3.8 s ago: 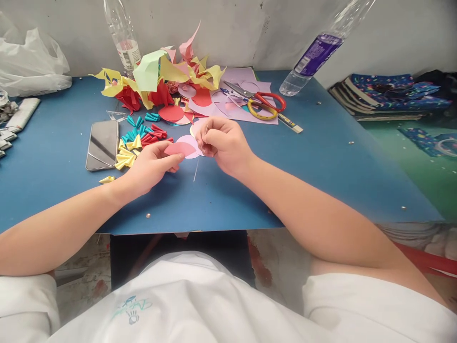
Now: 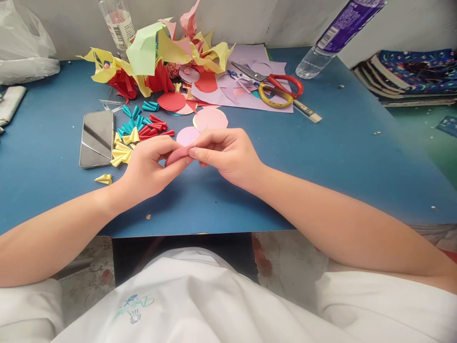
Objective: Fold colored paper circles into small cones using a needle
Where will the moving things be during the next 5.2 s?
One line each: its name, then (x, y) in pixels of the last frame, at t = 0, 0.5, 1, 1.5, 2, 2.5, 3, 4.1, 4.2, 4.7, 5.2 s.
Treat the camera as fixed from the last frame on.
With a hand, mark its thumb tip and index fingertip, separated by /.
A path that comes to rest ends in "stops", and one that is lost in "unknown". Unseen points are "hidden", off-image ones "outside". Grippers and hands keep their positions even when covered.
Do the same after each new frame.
dark pink paper circle: (179, 153) (176, 155) (176, 155) (176, 156) (177, 151) (176, 153) (176, 157) (179, 162) (177, 163) (179, 153) (178, 152)
left hand: (197, 159)/(181, 169) (188, 157)/(180, 166) (186, 156)/(181, 165) (189, 160)/(182, 167) (193, 155)/(178, 164) (189, 155)/(171, 170) (191, 158)/(178, 170) (192, 162)/(181, 172) (191, 162)/(180, 172) (190, 155)/(179, 168) (191, 158)/(176, 169)
right hand: (177, 159)/(190, 155) (177, 165)/(190, 158) (179, 163)/(192, 158) (176, 169)/(191, 163) (175, 163)/(185, 156) (176, 157)/(185, 155) (173, 165)/(188, 160) (181, 178)/(194, 165) (179, 174)/(193, 165) (181, 164)/(193, 159) (177, 157)/(190, 158)

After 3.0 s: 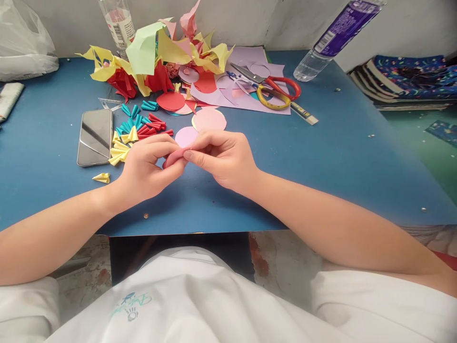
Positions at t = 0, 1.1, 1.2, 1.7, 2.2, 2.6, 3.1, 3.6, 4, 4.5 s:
right hand: (171, 164)/(186, 160) (179, 177)/(192, 165) (177, 173)/(191, 165) (179, 163)/(191, 158) (176, 157)/(189, 158) (179, 162)/(186, 158) (178, 167)/(191, 160) (178, 160)/(189, 158) (179, 159)/(190, 158) (180, 165)/(192, 160)

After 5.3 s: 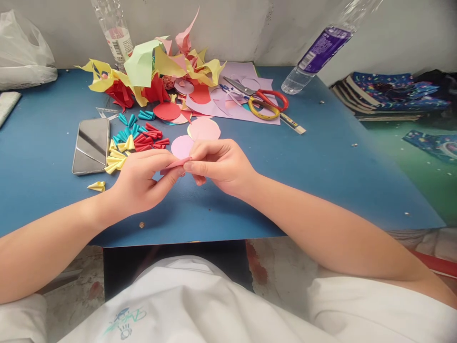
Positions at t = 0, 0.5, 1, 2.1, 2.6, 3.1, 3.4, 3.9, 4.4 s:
left hand: (181, 168)/(177, 177) (182, 165)/(178, 170) (184, 166)/(176, 174) (186, 171)/(166, 184) (184, 166)/(161, 178) (181, 167)/(176, 176) (184, 167)/(171, 178) (183, 166)/(165, 179) (180, 167)/(178, 177)
right hand: (177, 178)/(189, 170) (173, 165)/(180, 164) (171, 171)/(184, 168) (170, 178)/(191, 173) (171, 170)/(179, 168) (171, 169)/(182, 170) (171, 167)/(182, 170) (178, 160)/(178, 169) (177, 165)/(178, 169)

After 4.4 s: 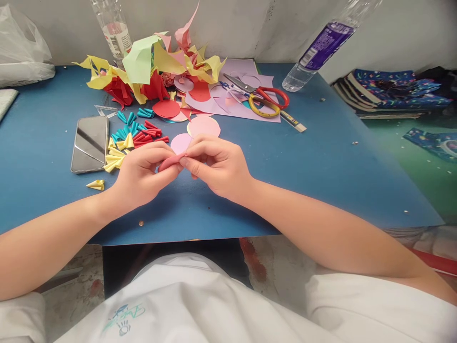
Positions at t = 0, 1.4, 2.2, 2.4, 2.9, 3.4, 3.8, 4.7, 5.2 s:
left hand: (180, 165)/(178, 175) (186, 166)/(178, 170) (182, 171)/(180, 178) (181, 172)/(179, 177) (184, 172)/(183, 177) (183, 176)/(169, 183) (182, 174)/(176, 185) (182, 171)/(163, 181) (184, 170)/(164, 180)
right hand: (176, 163)/(177, 167) (172, 170)/(184, 164) (177, 169)/(183, 170) (177, 168)/(179, 170) (180, 169)/(177, 169) (185, 169)/(175, 168) stops

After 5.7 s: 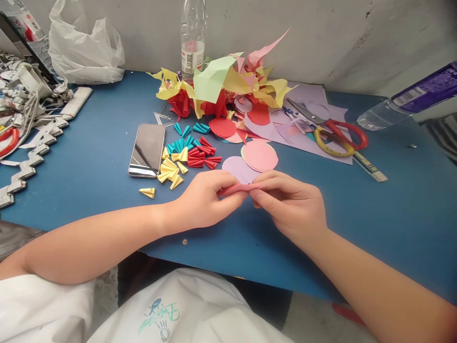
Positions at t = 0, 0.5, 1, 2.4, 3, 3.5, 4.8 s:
left hand: (245, 193)/(223, 203) (244, 194)/(223, 204) (244, 195)/(224, 205) (256, 199)/(238, 210) (245, 192)/(226, 206) (243, 190)/(234, 198) (242, 187)/(235, 201)

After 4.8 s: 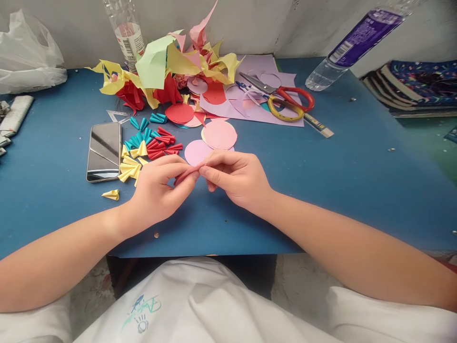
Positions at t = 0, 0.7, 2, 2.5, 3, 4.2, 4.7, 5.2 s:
left hand: (195, 173)/(193, 188) (195, 177)/(177, 194) (197, 175)/(187, 193) (195, 174)/(195, 186) (197, 176)/(182, 191) (195, 171)/(187, 184) (195, 173)/(186, 186) (195, 170)/(182, 184)

